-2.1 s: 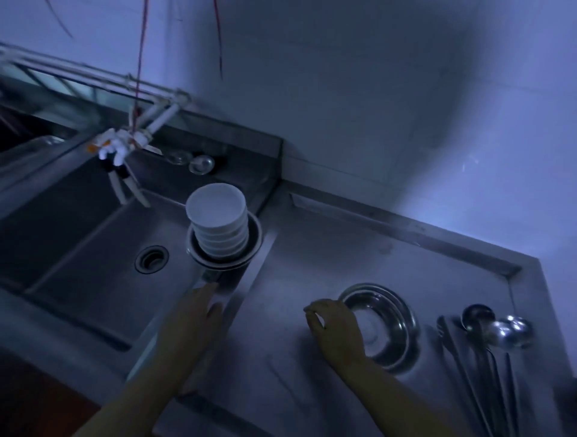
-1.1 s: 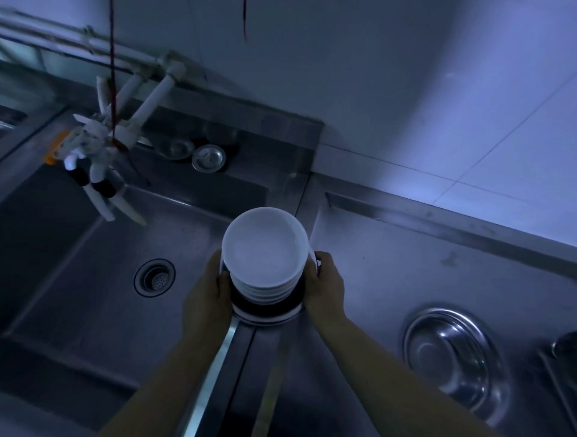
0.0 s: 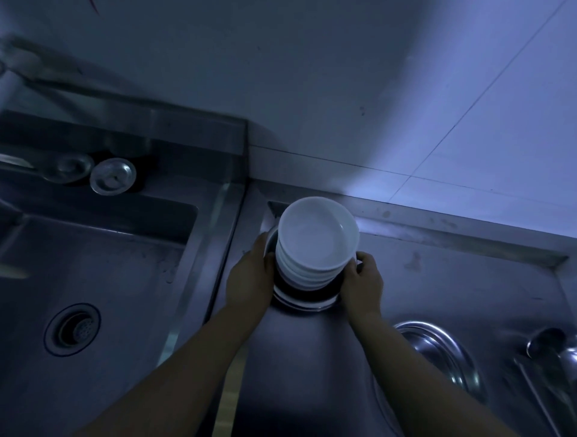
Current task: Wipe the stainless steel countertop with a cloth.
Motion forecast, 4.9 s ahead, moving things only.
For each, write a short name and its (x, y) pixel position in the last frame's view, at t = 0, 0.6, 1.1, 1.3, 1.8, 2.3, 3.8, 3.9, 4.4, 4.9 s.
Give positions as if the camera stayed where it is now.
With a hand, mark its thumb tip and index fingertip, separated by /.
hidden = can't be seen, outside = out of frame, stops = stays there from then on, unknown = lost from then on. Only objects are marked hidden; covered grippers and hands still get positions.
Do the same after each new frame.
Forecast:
stack of white bowls in steel basins: (312, 254) (307, 232) stops
purple and black cloth: hidden hidden outside outside outside outside (415, 413) (409, 397) (399, 392) (433, 360)
left hand: (268, 250)/(268, 225) (267, 259)/(258, 242) (334, 400)/(339, 350) outside/(353, 393) outside/(318, 426) outside/(373, 427) outside/(404, 405) outside/(401, 403) outside/(388, 403) outside
right hand: (350, 256)/(346, 261) (346, 258)/(355, 248) outside outside outside outside (406, 401)/(404, 392) (407, 381)/(405, 367) (399, 389)/(388, 375) (425, 375)/(423, 370)

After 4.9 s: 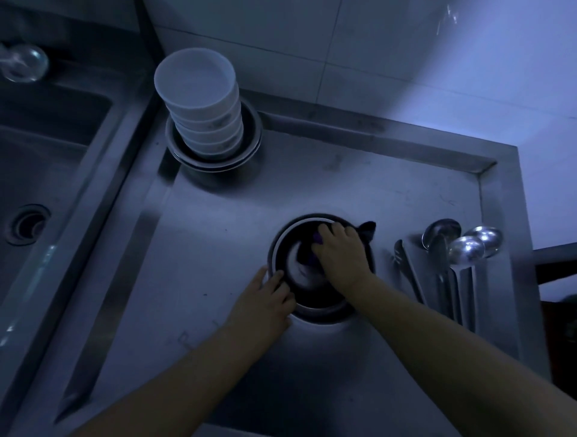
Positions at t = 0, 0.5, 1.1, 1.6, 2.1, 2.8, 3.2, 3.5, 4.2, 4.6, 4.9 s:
purple and black cloth: (330, 245) (302, 285) (355, 347) (238, 277) (190, 370) (260, 222) (329, 169) (374, 184) (237, 258) (241, 383) (342, 334)
left hand: (273, 337)/(278, 312) (272, 343)/(274, 315) (249, 318)/(265, 277) (152, 339)/(149, 297) (70, 353)/(61, 308) (190, 271)/(178, 227) (237, 259)/(239, 222) (243, 249)/(245, 213) (150, 270)/(146, 230) (178, 323)/(171, 281) (257, 354)/(252, 312)
right hand: (320, 257)/(320, 253) (302, 276)/(294, 272) (325, 372)/(344, 331) (195, 302)/(205, 262) (150, 425)/(123, 413) (233, 224)/(225, 199) (307, 160)/(312, 136) (352, 173)/(370, 153) (212, 275)/(198, 247) outside/(201, 409) (346, 383)/(327, 349)

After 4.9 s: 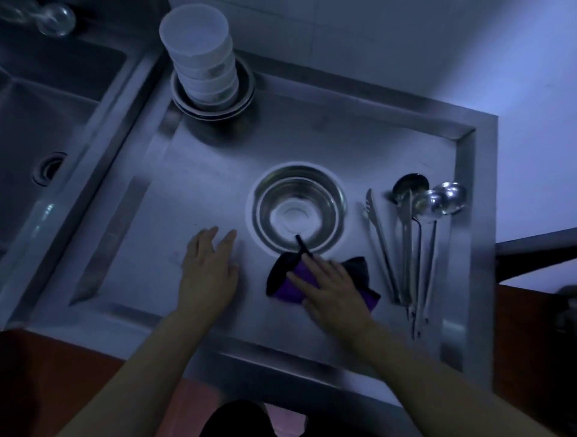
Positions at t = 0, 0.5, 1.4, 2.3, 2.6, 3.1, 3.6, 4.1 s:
purple and black cloth: (318, 281) (314, 329) (368, 346) stops
steel tongs: (392, 248) (392, 248) (364, 251) (319, 211) (319, 211) (319, 211) (321, 208) (313, 210)
bunch of steel ladles: (426, 230) (426, 230) (426, 230) (421, 228) (417, 220) (414, 210) (289, 176) (174, 202)
left hand: (230, 264)/(229, 231) (274, 301)/(277, 264) (372, 308)/(381, 291) (453, 274)/(409, 242) (420, 260)/(410, 251) (410, 244)/(408, 244) (283, 222)/(277, 233) (163, 241)/(154, 253)
right hand: (306, 303)/(292, 273) (312, 357)/(295, 327) (434, 288)/(441, 262) (467, 284)/(465, 269) (470, 279)/(470, 265) (483, 268)/(472, 256) (374, 217)/(362, 210) (360, 222)/(355, 207)

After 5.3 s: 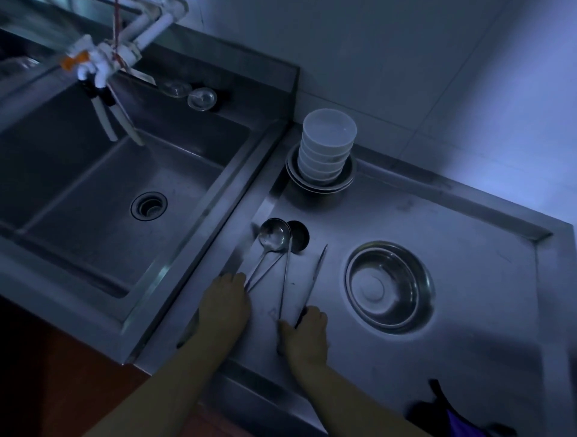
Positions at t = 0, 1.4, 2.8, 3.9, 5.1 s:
purple and black cloth: (455, 423) (446, 277) (478, 329) (495, 278) (495, 373)
bunch of steel ladles: (269, 255) (254, 257) stops
left hand: (243, 289)/(241, 281) (414, 292)/(415, 278) (465, 333)/(456, 307) (439, 340)/(440, 312) (406, 403)/(408, 366)
right hand: (278, 310)/(296, 313) (437, 278)/(438, 246) (484, 334)/(475, 307) (494, 279)/(491, 257) (494, 388)/(494, 354)

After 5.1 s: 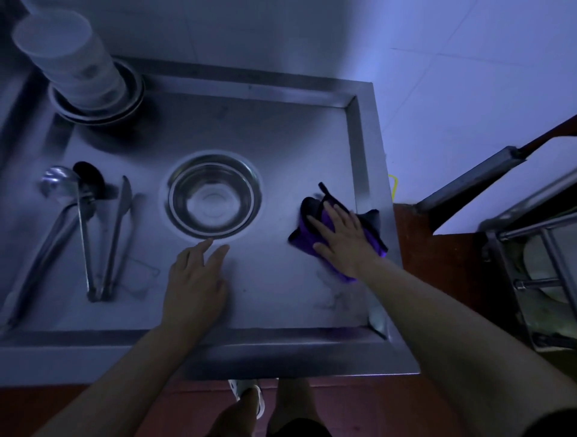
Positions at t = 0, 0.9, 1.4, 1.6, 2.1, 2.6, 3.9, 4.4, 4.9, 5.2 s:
purple and black cloth: (336, 232) (187, 337) (31, 359) (38, 358) (270, 350) (383, 312) (245, 272) (216, 261) stops
bunch of steel ladles: (52, 221) (52, 221) (52, 221) (52, 221) (52, 221) (52, 221) (52, 221) (75, 215) (82, 204) (89, 208)
left hand: (215, 285)/(218, 254) (36, 355)/(28, 317) outside outside (177, 346)/(164, 309) (302, 309)/(289, 271) (96, 278)/(82, 244) (35, 256)/(22, 247) (47, 223)/(36, 234) (54, 227)/(49, 235)
right hand: (316, 242)/(312, 214) (174, 361)/(160, 331) (30, 384)/(0, 361) (39, 386)/(3, 368) (263, 390)/(233, 367) (380, 348)/(353, 324) (232, 310)/(222, 283) (115, 253)/(113, 249) (92, 241)/(102, 247) (88, 234)/(100, 239)

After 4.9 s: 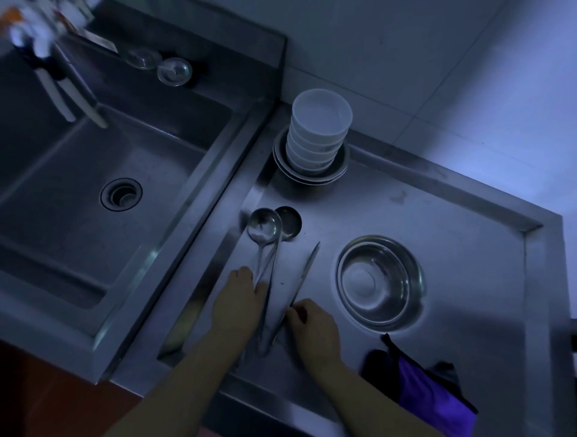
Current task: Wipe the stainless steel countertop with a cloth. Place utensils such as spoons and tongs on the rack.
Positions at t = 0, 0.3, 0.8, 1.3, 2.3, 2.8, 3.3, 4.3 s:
steel tongs: (285, 293) (290, 296) (305, 323) (221, 436) hidden hidden hidden hidden
bunch of steel ladles: (265, 250) (268, 256) (256, 289) outside hidden hidden hidden hidden
left hand: (260, 278)/(250, 285) (261, 282)/(257, 288) (244, 334)/(245, 341) outside unknown
right hand: (288, 307)/(291, 314) (285, 298)/(294, 307) (316, 338)/(329, 350) outside unknown

